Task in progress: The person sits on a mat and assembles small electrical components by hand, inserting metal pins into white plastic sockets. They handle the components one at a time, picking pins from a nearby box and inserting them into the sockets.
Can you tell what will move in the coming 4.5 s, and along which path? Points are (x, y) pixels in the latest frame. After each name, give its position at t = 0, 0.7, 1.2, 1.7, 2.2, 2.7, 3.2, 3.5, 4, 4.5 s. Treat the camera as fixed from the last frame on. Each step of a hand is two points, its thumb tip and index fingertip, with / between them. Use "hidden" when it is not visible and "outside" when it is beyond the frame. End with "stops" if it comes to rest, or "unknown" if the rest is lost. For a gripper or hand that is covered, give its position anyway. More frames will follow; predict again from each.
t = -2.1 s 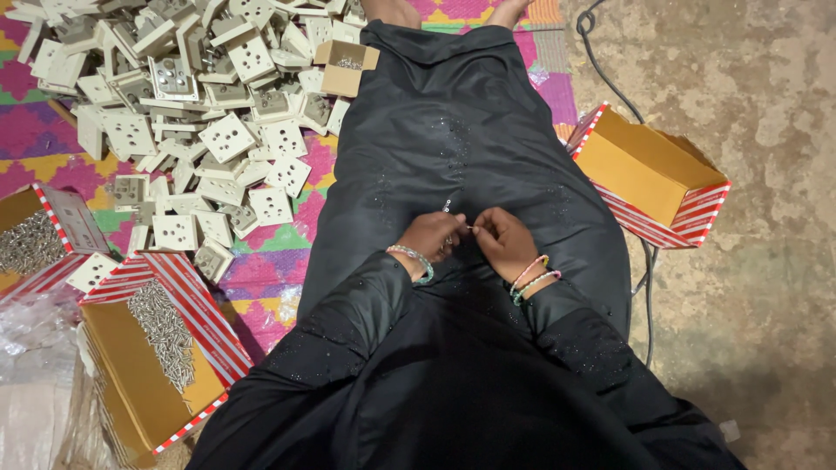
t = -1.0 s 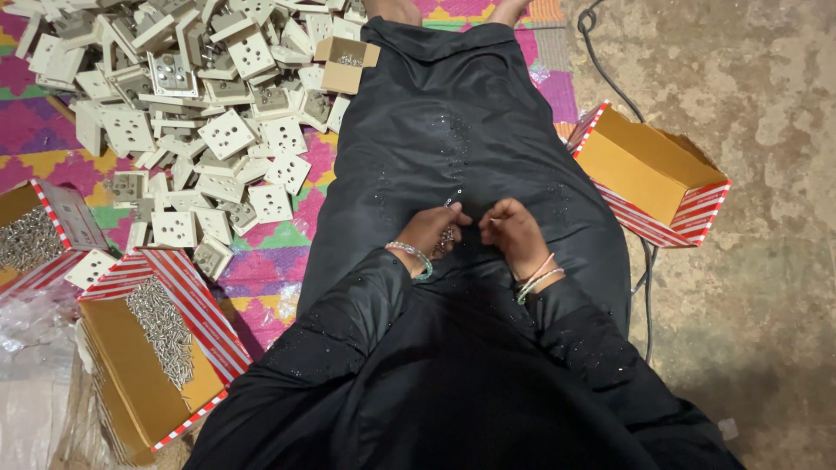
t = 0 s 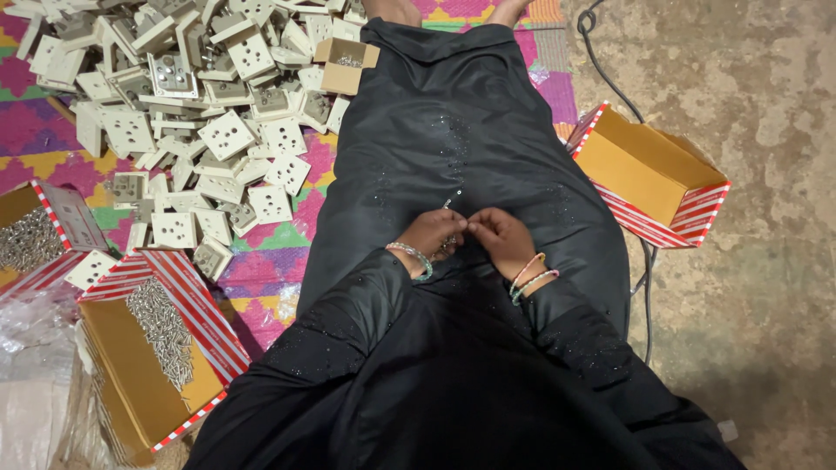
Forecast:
left hand: (464, 220)/(468, 228) (459, 218)/(461, 228) (463, 217)/(461, 230) (461, 222)/(459, 233) (463, 217)/(464, 234) (463, 216)/(466, 231) (463, 214)/(464, 225) (456, 203)/(467, 223) (457, 200)/(477, 223) (460, 206)/(476, 222)

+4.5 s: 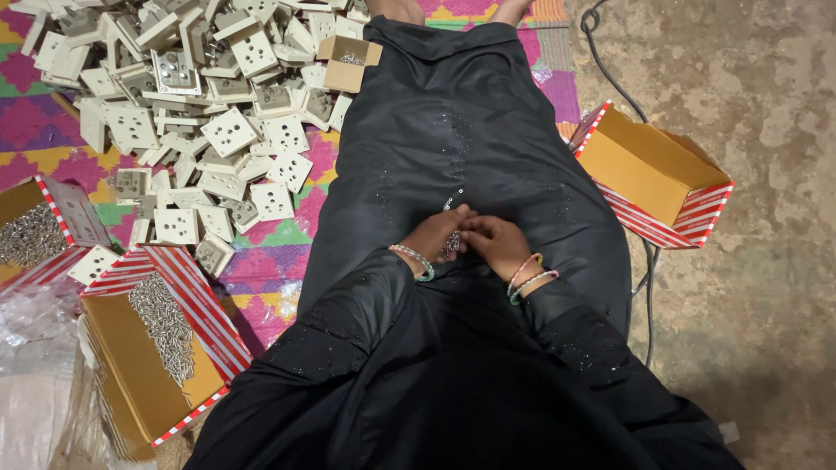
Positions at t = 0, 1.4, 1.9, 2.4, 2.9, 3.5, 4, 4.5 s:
left hand: (462, 205)/(478, 221) (463, 215)/(465, 225) (463, 213)/(463, 228) (464, 213)/(462, 231) (463, 212)/(463, 231) (462, 211)/(464, 231) (456, 202)/(470, 220) (462, 206)/(472, 234)
right hand: (466, 233)/(463, 228) (473, 225)/(472, 221) (475, 225)/(474, 222) (475, 224)/(475, 223) (476, 224)/(477, 222) (479, 222)/(480, 221) (483, 225)/(475, 223) (465, 236)/(462, 235)

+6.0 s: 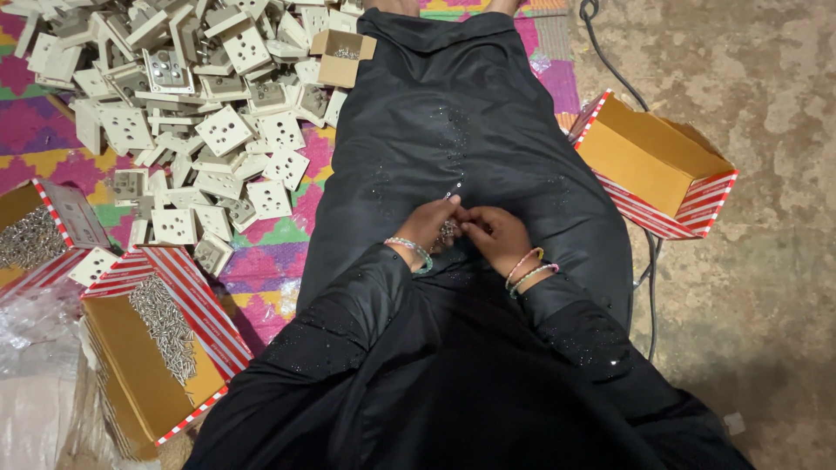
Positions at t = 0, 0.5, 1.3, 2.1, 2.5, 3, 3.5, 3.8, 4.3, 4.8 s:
left hand: (454, 196)/(466, 217) (462, 203)/(469, 228) (465, 216)/(465, 227) (461, 213)/(462, 226) (464, 217)/(464, 228) (458, 204)/(463, 224) (446, 194)/(457, 214) (443, 191)/(456, 210) (446, 195)/(457, 214) (463, 217)/(464, 222)
right hand: (467, 226)/(464, 218) (462, 236)/(467, 235) (470, 225)/(472, 222) (470, 225)/(473, 221) (470, 225)/(473, 221) (475, 221)/(477, 219) (488, 213)/(488, 212) (468, 223)/(466, 219) (467, 225)/(467, 221) (470, 217)/(467, 216)

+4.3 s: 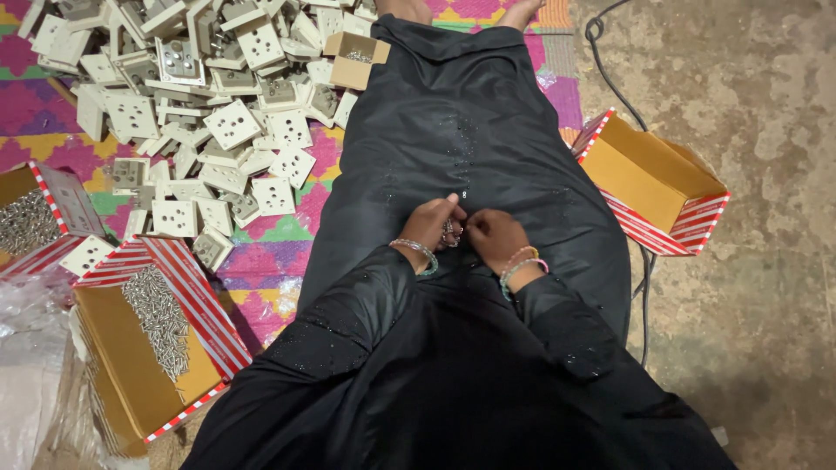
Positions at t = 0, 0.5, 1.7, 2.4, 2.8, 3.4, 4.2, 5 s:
left hand: (452, 197)/(461, 216) (467, 220)/(467, 225) (467, 215)/(465, 225) (462, 206)/(466, 224) (461, 206)/(466, 223) (464, 211)/(467, 225) (462, 211)/(466, 228) (456, 197)/(471, 220)

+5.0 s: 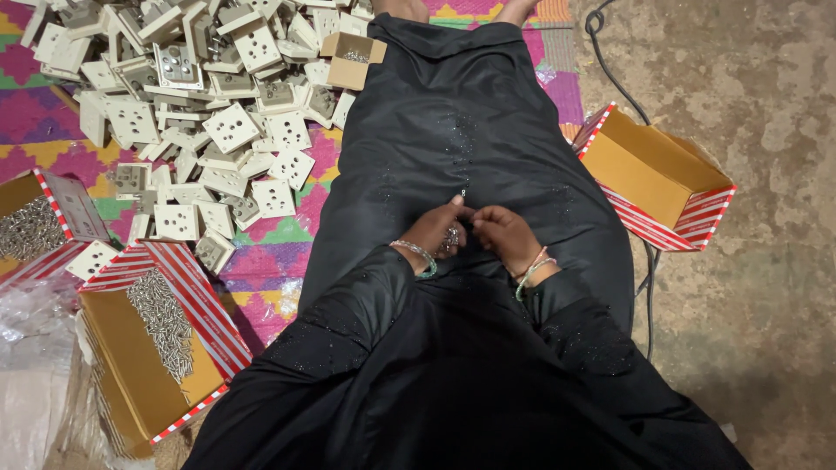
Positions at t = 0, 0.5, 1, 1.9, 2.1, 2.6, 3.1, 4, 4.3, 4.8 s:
handful of small metal pins and screws: (451, 239) (455, 246) (453, 235) (456, 252) (452, 251) (439, 239) (438, 248) (434, 252) (439, 246) (441, 237)
left hand: (458, 197)/(474, 220) (469, 209)/(473, 233) (464, 214)/(465, 221) (469, 229)/(467, 235) (467, 229)/(465, 236) (454, 214)/(450, 223) (455, 222)/(451, 234) (448, 223)/(445, 236) (452, 218)/(450, 234) (453, 210)/(453, 226)
right hand: (480, 223)/(473, 220) (466, 232)/(466, 233) (472, 221)/(470, 219) (477, 231)/(473, 229) (471, 230)/(467, 227) (449, 214)/(445, 212) (451, 224)/(451, 224) (448, 229)/(449, 229) (460, 223)/(459, 223) (467, 219)/(466, 219)

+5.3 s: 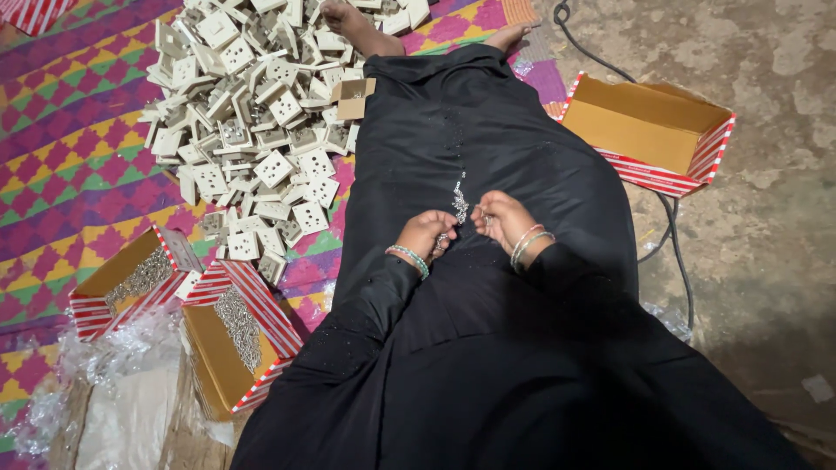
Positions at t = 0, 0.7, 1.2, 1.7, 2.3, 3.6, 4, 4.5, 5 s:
left hand: (446, 224)/(454, 222) (450, 222)/(455, 219) (455, 219)/(455, 225) (455, 218)/(455, 226) (458, 217)/(457, 225) (450, 209)/(456, 224) (455, 211)/(460, 226) (455, 212)/(463, 226) (447, 204)/(463, 217)
right hand: (483, 207)/(480, 206) (462, 223)/(460, 223) (463, 222)/(462, 222) (461, 223)/(461, 222) (463, 223)/(464, 222) (465, 223)/(468, 222) (471, 221)/(473, 221) (473, 220)/(474, 220) (485, 212)/(481, 209)

